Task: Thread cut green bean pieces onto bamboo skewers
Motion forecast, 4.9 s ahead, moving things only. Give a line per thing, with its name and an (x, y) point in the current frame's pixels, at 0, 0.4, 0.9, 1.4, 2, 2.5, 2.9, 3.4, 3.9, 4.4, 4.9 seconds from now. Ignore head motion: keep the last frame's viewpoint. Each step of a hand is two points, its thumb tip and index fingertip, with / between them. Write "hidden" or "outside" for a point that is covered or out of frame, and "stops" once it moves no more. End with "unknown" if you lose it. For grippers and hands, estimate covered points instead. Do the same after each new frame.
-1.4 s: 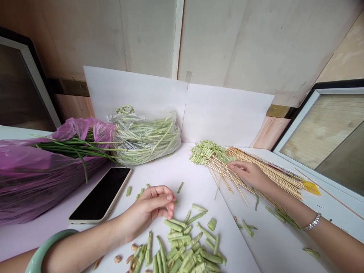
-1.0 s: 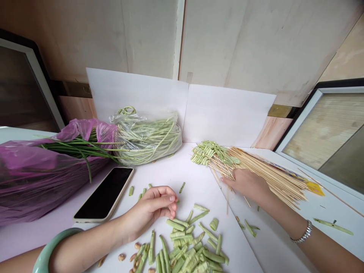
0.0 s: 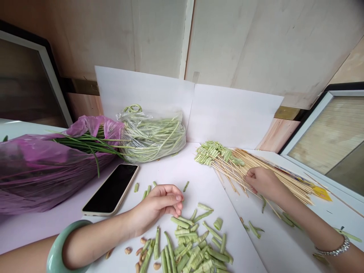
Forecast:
green bean skewer: (241, 165) (235, 147) (223, 153) (223, 152) hidden hidden hidden hidden hidden hidden hidden
right hand: (243, 178)/(247, 181) (239, 158)/(242, 159) (224, 158)/(224, 155) (224, 155)/(226, 153) (225, 154)/(225, 151) (227, 154)/(227, 149) (229, 154)/(230, 150) (231, 158)/(233, 155) (227, 162)/(228, 157) (233, 161)/(235, 158) (239, 160)/(241, 158)

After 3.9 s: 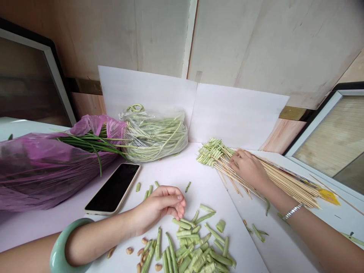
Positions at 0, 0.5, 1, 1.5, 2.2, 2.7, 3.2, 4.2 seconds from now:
right hand: (230, 163)/(231, 158) (236, 162)/(238, 159) (243, 161)/(245, 159) (239, 154)/(241, 154) (229, 160)/(230, 156) (227, 156)/(228, 153) (225, 160)/(225, 159) (223, 157)/(224, 155)

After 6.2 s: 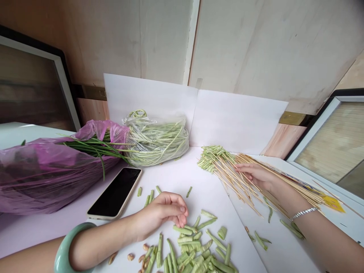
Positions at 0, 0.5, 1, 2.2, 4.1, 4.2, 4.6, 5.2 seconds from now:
small bunch of green bean skewers: hidden hidden (244, 168) (244, 168) (246, 169) (246, 169) (254, 164) (276, 155)

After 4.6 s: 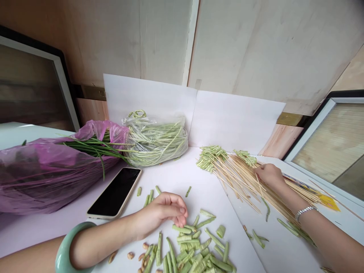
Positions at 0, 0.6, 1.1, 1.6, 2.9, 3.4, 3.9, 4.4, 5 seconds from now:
small bunch of green bean skewers: (253, 164) (274, 155) (224, 155) (223, 159) hidden hidden hidden hidden hidden
green bean skewer: hidden hidden hidden hidden hidden (233, 141) (218, 152) (218, 152) hidden
left hand: (187, 211)/(187, 216) (187, 212)/(187, 216) (187, 214)/(187, 218) (187, 215)/(186, 218) (187, 216)/(188, 220) stops
right hand: (253, 168)/(255, 168) (268, 163)/(270, 163) (226, 161)/(227, 158) (226, 165)/(226, 161) unknown

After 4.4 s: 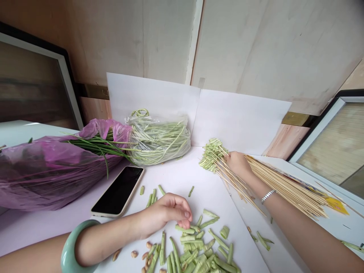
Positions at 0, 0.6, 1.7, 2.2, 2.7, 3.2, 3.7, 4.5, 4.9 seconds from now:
right hand: (224, 160)/(225, 156) (222, 164)/(223, 161) (219, 171)/(221, 168) (216, 168)/(217, 164) (216, 161)/(218, 158) (214, 164)/(216, 161) (219, 164)/(220, 161) (232, 165)/(234, 164) (229, 164)/(230, 163)

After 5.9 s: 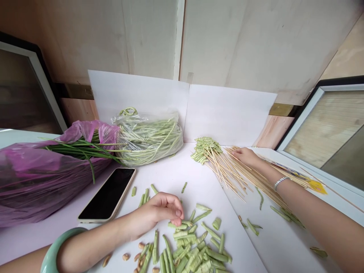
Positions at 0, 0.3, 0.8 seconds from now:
right hand: (230, 154)/(231, 152) (251, 166)/(251, 165) (279, 191)/(280, 193)

